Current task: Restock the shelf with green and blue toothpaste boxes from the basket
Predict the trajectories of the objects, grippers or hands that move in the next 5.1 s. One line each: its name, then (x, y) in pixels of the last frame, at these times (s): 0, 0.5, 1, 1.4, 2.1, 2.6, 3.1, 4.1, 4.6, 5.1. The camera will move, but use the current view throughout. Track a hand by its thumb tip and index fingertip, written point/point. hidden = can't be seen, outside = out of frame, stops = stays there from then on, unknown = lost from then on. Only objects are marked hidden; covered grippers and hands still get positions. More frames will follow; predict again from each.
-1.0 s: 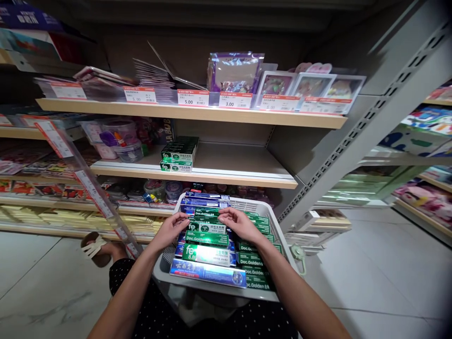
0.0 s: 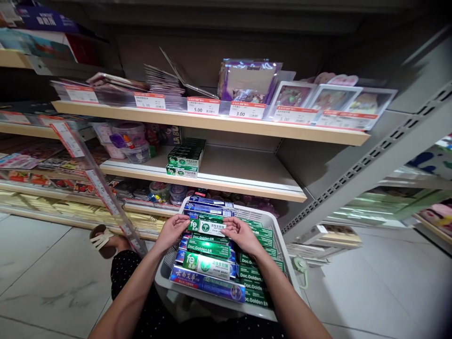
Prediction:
green toothpaste box: (208, 228) (208, 227) (188, 173) (181, 164) (185, 160) stops
green toothpaste box: (207, 266) (207, 266) (207, 266) (207, 266) (207, 266) (207, 266) (207, 258) (211, 222) stops
left hand: (190, 221)/(189, 219) (192, 223)/(189, 219) (173, 170)/(171, 165) (169, 162)/(166, 157) (173, 158)/(171, 153) (179, 208)/(182, 197) (190, 269)/(198, 243) (193, 222)/(195, 212) stops
right hand: (222, 231)/(223, 222) (221, 230)/(223, 222) (202, 173)/(208, 170) (193, 166)/(198, 164) (196, 161)/(200, 158) (213, 209)/(213, 198) (221, 279)/(215, 246) (227, 223)/(228, 218) stops

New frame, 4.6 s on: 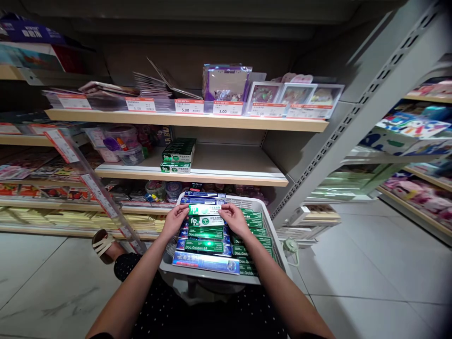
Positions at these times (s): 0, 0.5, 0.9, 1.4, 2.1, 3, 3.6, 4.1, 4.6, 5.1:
green toothpaste box: (206, 210) (205, 210) (196, 195) (175, 162) (177, 158) stops
left hand: (188, 209)/(189, 206) (189, 209)/(190, 205) (182, 193)/(181, 189) (163, 161)/(162, 156) (164, 156)/(163, 154) (168, 186)/(167, 179) (189, 225)/(190, 219) (189, 225)/(187, 216) stops
right hand: (219, 211)/(221, 209) (219, 211)/(221, 208) (210, 196)/(214, 191) (188, 162)/(190, 158) (190, 158)/(191, 155) (207, 180)/(210, 175) (218, 221)/(221, 210) (219, 222)/(220, 215) (218, 223)/(220, 219) (218, 224)/(220, 219)

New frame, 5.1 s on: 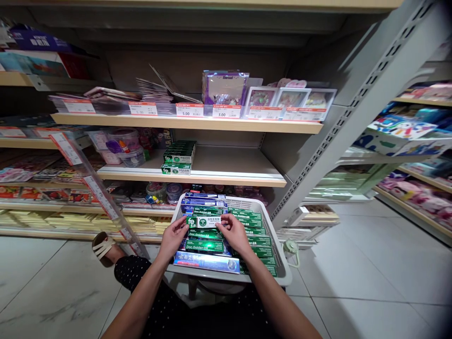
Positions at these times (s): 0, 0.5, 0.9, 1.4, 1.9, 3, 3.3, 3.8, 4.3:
green toothpaste box: (204, 222) (185, 183) (176, 163) stops
green toothpaste box: hidden hidden hidden hidden (209, 209) (206, 211) (207, 209) (203, 205) (180, 170)
left hand: (189, 225)/(187, 217) (173, 183)/(169, 178) (165, 163)/(163, 158) (166, 160)/(165, 159) (165, 159)/(163, 154) (198, 216)/(196, 213) (194, 208)/(192, 208) (190, 206)/(188, 205) (167, 171)/(163, 166)
right hand: (218, 224)/(221, 220) (198, 184)/(201, 180) (188, 164)/(190, 160) (190, 161)/(191, 159) (189, 161)/(190, 157) (221, 218)/(221, 212) (221, 215)/(221, 207) (217, 207)/(219, 203) (191, 172)/(195, 167)

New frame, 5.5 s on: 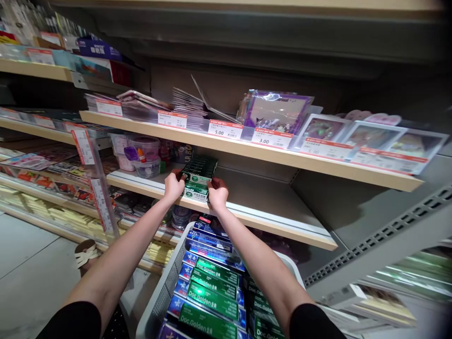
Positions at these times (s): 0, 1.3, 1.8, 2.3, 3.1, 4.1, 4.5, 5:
green toothpaste box: (216, 269) (216, 269) (215, 270) (214, 268) (211, 249) (192, 185) stops
left hand: (184, 176)/(183, 171) (196, 293)/(204, 269) (197, 272)/(203, 261) (201, 267)/(203, 258) (193, 248)/(189, 237) (179, 180)/(177, 177) (180, 178)/(178, 175) (177, 183)/(175, 177)
right hand: (209, 181)/(211, 178) (242, 300)/(227, 282) (239, 290)/(229, 269) (237, 280)/(230, 267) (233, 259)/(233, 243) (206, 188)/(209, 185) (208, 186)/(210, 183) (210, 192)/(215, 188)

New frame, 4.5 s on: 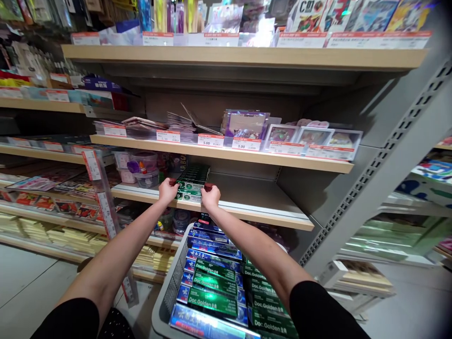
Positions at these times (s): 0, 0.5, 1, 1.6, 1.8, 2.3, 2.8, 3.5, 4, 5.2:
green toothpaste box: hidden (216, 272) (216, 272) (215, 275) (215, 272) (208, 260) (208, 253) (189, 190) (188, 188) (190, 186)
left hand: (179, 184)/(177, 181) (176, 187)/(174, 183) (195, 262)/(201, 251) (198, 277)/(206, 260) (199, 267)/(206, 258) (194, 257)/(197, 251) (192, 252)/(187, 247) (175, 190)/(173, 186) (178, 186)/(175, 183) (181, 220)/(175, 210)
right hand: (203, 188)/(204, 186) (205, 192)/(208, 189) (232, 267)/(223, 256) (231, 274)/(220, 269) (231, 272)/(223, 264) (224, 259)/(225, 253) (221, 256)/(226, 250) (200, 193)/(204, 189) (202, 190)/(204, 187) (218, 224)/(216, 219)

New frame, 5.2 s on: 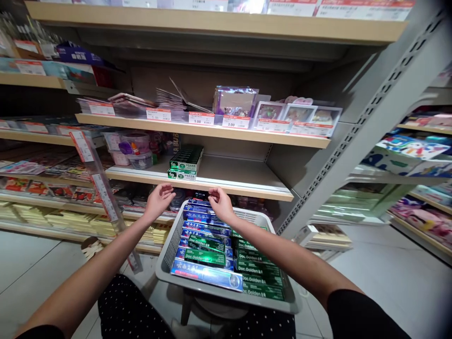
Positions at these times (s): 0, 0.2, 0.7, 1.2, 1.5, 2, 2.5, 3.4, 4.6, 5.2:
green toothpaste box: (206, 245) (206, 245) (205, 242) (205, 230) (202, 224) (201, 226) (199, 228) (182, 167) stops
left hand: (176, 194)/(171, 187) (187, 221)/(187, 214) (194, 238)/(200, 233) (192, 226)/(192, 219) (188, 222)/(184, 216) (187, 223)/(184, 220) (186, 225)/(183, 222) (171, 167)/(168, 164) (171, 166)/(168, 162) (187, 233)/(191, 230)
right hand: (210, 196)/(209, 192) (210, 223)/(206, 218) (211, 243)/(207, 237) (216, 234)/(215, 224) (216, 225)/(218, 218) (214, 227)/(219, 220) (212, 229)/(218, 223) (193, 170)/(197, 166) (194, 172)/(200, 167) (213, 246)/(207, 238)

